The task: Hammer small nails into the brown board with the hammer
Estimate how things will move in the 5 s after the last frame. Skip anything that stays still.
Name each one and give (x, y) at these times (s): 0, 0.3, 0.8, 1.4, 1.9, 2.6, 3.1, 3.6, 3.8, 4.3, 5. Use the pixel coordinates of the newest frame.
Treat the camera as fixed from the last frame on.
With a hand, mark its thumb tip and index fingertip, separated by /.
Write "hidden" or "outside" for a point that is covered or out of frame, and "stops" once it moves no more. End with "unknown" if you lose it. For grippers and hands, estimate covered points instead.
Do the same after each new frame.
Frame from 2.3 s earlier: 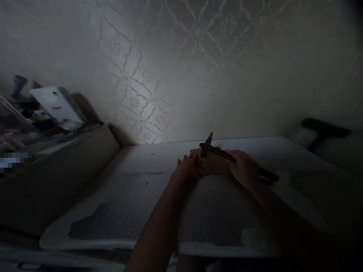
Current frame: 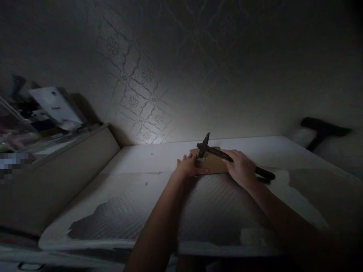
black-handled hammer: (229, 157) (229, 158) (232, 156) (232, 158) (232, 158) (232, 157) (229, 157) (229, 157) (232, 158) (237, 158) (238, 159)
right hand: (226, 160)/(220, 152) (226, 160)/(220, 152) (228, 159)/(222, 151) (228, 159)/(223, 152) (229, 159)/(223, 152) (228, 158)/(223, 151) (226, 159)/(220, 152) (227, 159)/(221, 151) (228, 159)/(223, 152) (232, 158)/(227, 151) (234, 158)/(229, 152)

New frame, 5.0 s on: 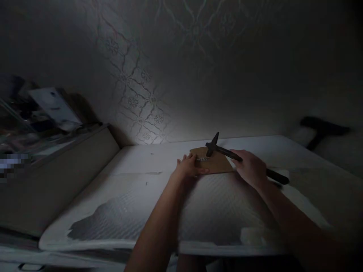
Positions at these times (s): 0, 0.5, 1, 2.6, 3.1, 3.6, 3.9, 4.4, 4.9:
black-handled hammer: (239, 159) (258, 158) hidden (263, 164) stops
right hand: (234, 158)/(229, 152) (252, 157)/(251, 154) unknown

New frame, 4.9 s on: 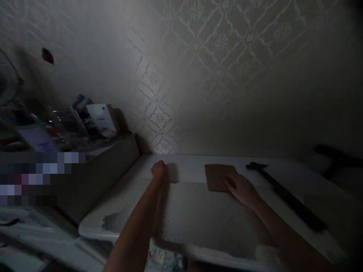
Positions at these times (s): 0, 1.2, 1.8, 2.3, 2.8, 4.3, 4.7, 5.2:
small metal nail: hidden hidden (196, 164) (218, 169) hidden hidden hidden hidden

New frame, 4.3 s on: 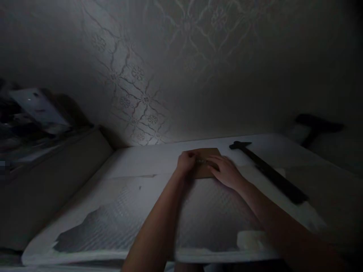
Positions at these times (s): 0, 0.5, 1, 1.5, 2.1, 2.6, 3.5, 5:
black-handled hammer: (260, 164) (260, 164) (260, 164) (260, 164) (260, 164) (259, 164) (231, 158) (230, 159)
left hand: (197, 157)/(199, 156) (196, 162)/(200, 159) (198, 163)/(203, 162) stops
right hand: (209, 165)/(205, 160) (208, 164)/(205, 165) (212, 162)/(209, 164) (213, 163)/(205, 162) (213, 163)/(204, 160) (246, 159)/(248, 151) (228, 160)/(223, 153) (226, 161)/(219, 152)

